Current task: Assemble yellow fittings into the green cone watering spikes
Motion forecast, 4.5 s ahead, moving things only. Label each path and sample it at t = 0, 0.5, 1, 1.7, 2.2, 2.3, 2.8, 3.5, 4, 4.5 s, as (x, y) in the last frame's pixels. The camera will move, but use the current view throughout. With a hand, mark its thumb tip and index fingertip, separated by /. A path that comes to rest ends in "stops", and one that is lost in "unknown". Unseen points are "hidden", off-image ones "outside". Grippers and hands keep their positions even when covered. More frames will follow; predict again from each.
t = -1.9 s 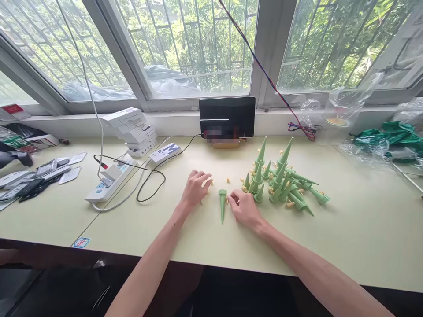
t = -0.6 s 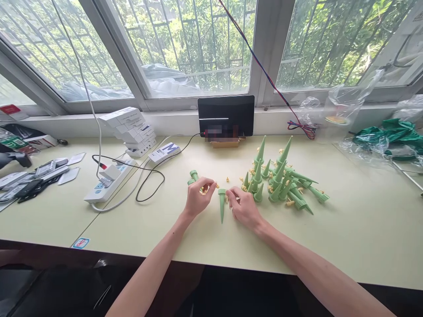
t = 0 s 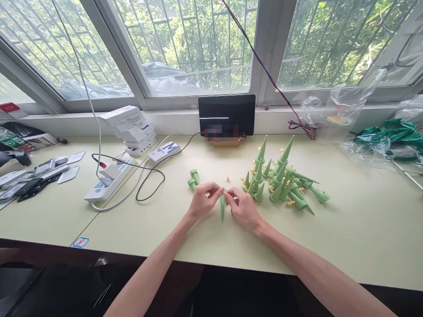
green cone watering spike: (223, 205) (223, 205) (223, 204) (220, 202) (220, 200) (220, 199) (217, 195) stops
left hand: (224, 189)/(222, 196) (218, 182)/(218, 189) (224, 189)/(225, 190) (223, 190)/(222, 191) (224, 190)/(220, 188) (224, 190)/(219, 187) stops
right hand: (225, 193)/(224, 200) (228, 192)/(229, 195) (230, 192)/(231, 194) (231, 191)/(231, 192) (232, 191)/(230, 191) (232, 190)/(229, 190) (234, 190)/(229, 189) (232, 190)/(230, 189) (231, 190)/(229, 191) (229, 191)/(228, 192)

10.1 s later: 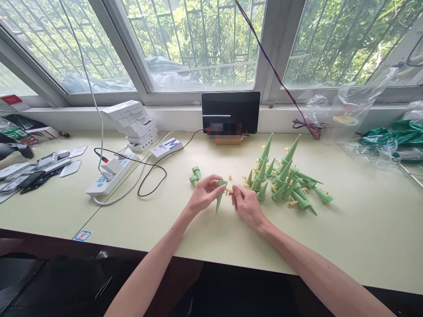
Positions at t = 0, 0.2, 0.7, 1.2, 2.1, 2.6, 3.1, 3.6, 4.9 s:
right hand: (234, 186)/(233, 201) (232, 188)/(230, 189) (232, 188)/(232, 198) (230, 190)/(229, 189) (231, 188)/(230, 197) (231, 189)/(230, 194) (233, 187)/(234, 200) (230, 189)/(230, 191) (235, 186)/(236, 200)

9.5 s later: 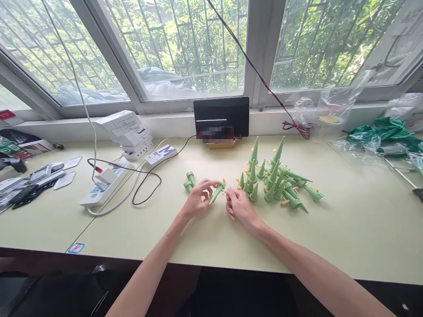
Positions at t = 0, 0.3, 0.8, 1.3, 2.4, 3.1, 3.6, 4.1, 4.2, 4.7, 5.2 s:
green cone watering spike: (217, 192) (217, 191) (212, 185) (207, 177) (244, 162) (246, 162) stops
small yellow fitting: (225, 191) (225, 191) (221, 187) (213, 178) hidden hidden hidden hidden hidden hidden hidden
left hand: (218, 194)/(223, 185) (220, 193)/(223, 187) (218, 189)/(216, 192) (214, 180)/(211, 181) (245, 166)/(246, 166) (243, 168)/(248, 168) (243, 168)/(248, 166) (220, 165)/(219, 164) (208, 165)/(208, 165) (182, 172)/(184, 177) (192, 179)/(188, 182)
right hand: (226, 187)/(230, 200) (226, 187)/(231, 201) (224, 190)/(227, 206) (218, 197)/(223, 213) (215, 199)/(222, 213) (215, 200)/(221, 214) (215, 200)/(220, 214) (215, 200)/(220, 215) stops

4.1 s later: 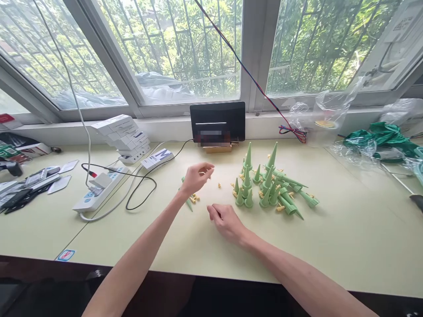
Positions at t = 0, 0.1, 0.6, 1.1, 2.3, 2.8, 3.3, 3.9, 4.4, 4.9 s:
green cone watering spike: (188, 203) (188, 203) (188, 203) (181, 200) (175, 195) (197, 201) (200, 203) (180, 204) (157, 209) (162, 208)
left hand: (215, 170)/(215, 169) (203, 170)/(203, 170) (177, 178)/(179, 182) (187, 184)/(184, 187) (183, 182)/(181, 183) (206, 194)/(205, 196) (207, 194)/(209, 197) (194, 187)/(195, 192) (182, 182)/(183, 192) (184, 182)/(183, 192)
right hand: (209, 207)/(215, 222) (209, 207)/(215, 222) (209, 209)/(217, 223) (209, 210)/(217, 223) (209, 210)/(218, 222) (208, 211)/(209, 212) (211, 210)/(210, 214) (211, 208)/(211, 215) (203, 208)/(200, 206) (196, 201)/(197, 202)

